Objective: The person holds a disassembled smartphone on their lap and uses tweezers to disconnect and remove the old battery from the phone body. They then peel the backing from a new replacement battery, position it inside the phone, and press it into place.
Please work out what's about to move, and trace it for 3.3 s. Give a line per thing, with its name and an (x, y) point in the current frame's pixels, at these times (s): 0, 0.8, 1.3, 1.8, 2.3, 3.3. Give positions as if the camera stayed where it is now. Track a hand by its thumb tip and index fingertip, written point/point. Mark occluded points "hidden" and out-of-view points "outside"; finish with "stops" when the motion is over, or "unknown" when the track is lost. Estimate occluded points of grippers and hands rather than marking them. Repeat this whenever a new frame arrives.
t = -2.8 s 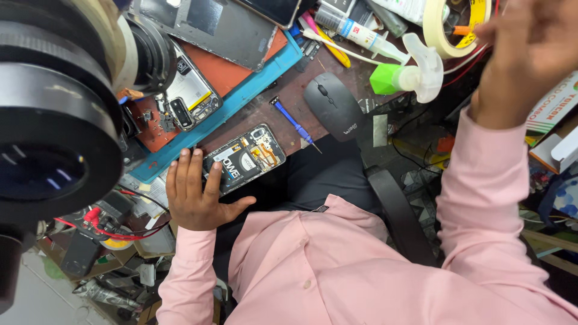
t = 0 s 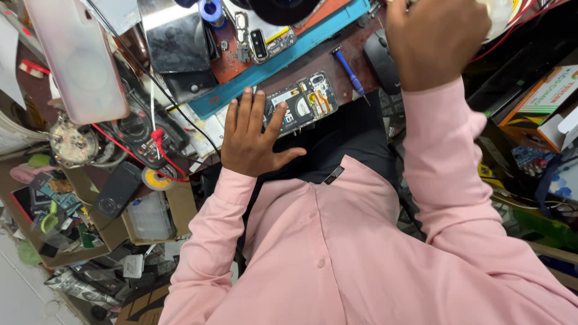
disassembled smartphone: (296, 107) (296, 107) (296, 107) (306, 115) (316, 122) (312, 122)
long metal tweezers: hidden (332, 148) (374, 151) (399, 116) (392, 128) (389, 119)
left hand: (307, 149)/(282, 101) (328, 173)/(324, 162) (337, 179)/(337, 153) unknown
right hand: (412, 5)/(419, 12) (316, 188)/(318, 178) (358, 157)/(352, 154) (387, 119)/(405, 114) (373, 126)/(397, 126) (368, 110)/(388, 111)

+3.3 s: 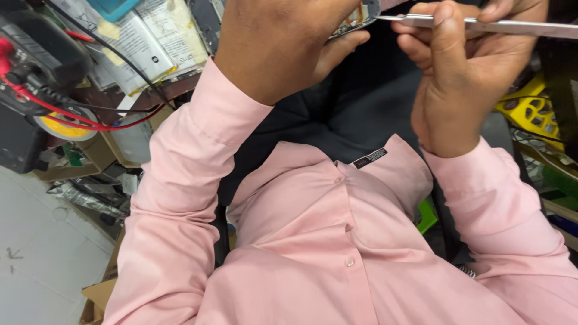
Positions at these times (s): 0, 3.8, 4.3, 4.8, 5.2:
disassembled smartphone: (352, 18) (328, 24) (331, 32) (330, 32) (336, 33)
long metal tweezers: (483, 26) (469, 43) (464, 56) (437, 34) (450, 27)
left hand: (352, 40)/(341, 9) (324, 60)/outside (322, 70)/outside (324, 75)/outside (329, 75)/outside
right hand: (449, 6)/(485, 12) (425, 27)/(475, 31) (418, 39)/(471, 44) (382, 14)/(436, 18) (396, 4)/(448, 9)

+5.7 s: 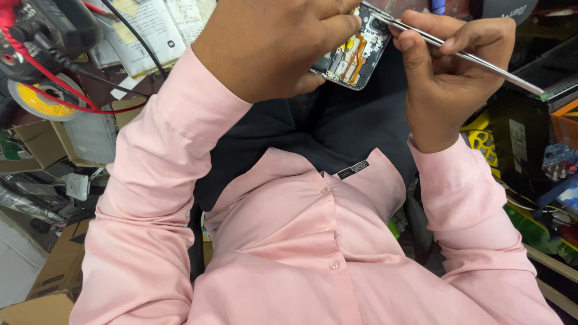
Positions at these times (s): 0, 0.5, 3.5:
long metal tweezers: (454, 51) (442, 57) (496, 32)
right hand: (408, 36)/(452, 43) (402, 38)/(444, 50) (436, 12)/(471, 25)

